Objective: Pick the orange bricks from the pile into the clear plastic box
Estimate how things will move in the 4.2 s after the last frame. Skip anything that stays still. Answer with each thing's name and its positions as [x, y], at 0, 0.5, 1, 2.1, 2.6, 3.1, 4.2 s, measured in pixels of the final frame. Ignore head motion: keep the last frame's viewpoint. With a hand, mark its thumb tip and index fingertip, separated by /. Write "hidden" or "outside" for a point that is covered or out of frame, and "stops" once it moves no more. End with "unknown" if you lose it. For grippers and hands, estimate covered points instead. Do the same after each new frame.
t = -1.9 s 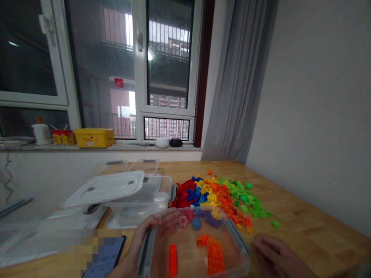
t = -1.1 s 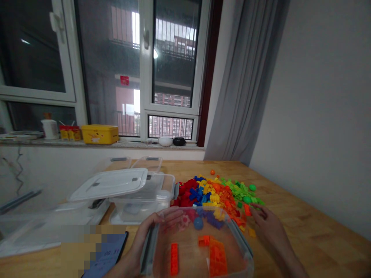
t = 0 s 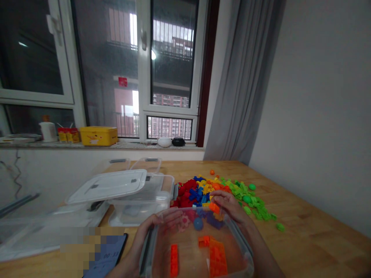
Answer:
small orange brick: [214, 208] [215, 233] stops
orange rectangular brick: hidden hidden hidden [214, 199] [208, 215] [208, 216] [188, 259]
right hand: [214, 199]/[210, 195] [237, 187]/[236, 190] [227, 198]/[227, 201] [216, 196]/[214, 190] [210, 214]/[207, 207] [210, 215]/[207, 208] [230, 197]/[230, 196]

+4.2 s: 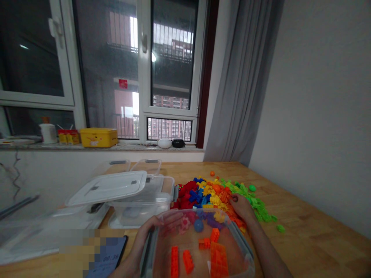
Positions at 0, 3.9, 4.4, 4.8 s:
orange rectangular brick: hidden [212, 207] [198, 255] [198, 255]
right hand: [230, 198]/[230, 198] [223, 212]/[218, 202] [225, 203]/[221, 197] [237, 188]/[233, 189]

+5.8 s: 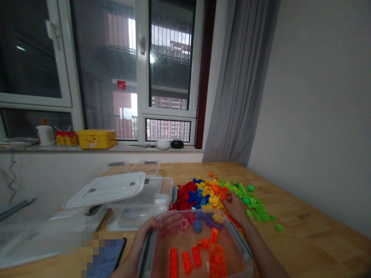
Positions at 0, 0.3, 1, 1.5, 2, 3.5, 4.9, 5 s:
long orange brick: hidden hidden hidden [218, 190] [210, 204] [212, 233] stops
right hand: [224, 199]/[225, 196] [226, 196]/[227, 193] [230, 192]/[230, 189] [226, 192]/[225, 187] [216, 200]/[213, 193] [229, 198]/[229, 200] [222, 213]/[220, 202] [223, 207]/[218, 200]

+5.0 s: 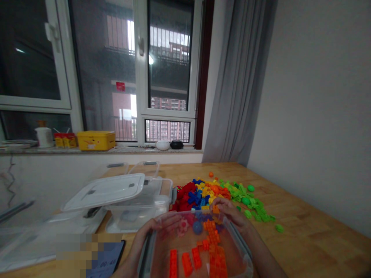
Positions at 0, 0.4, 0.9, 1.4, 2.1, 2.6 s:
small orange toy piece: [216, 209] [216, 219] [205, 227] stops
right hand: [223, 207]/[218, 201] [221, 201]/[216, 196] [231, 191]/[229, 190] [232, 200]/[228, 193] stops

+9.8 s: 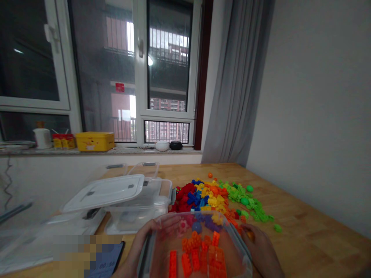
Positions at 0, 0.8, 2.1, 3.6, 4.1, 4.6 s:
small orange brick: [250, 234] [238, 222] [232, 237] hidden hidden hidden
right hand: [244, 231]/[241, 227] [242, 224]/[239, 218] [238, 237]/[231, 230] [229, 203]/[229, 203] unknown

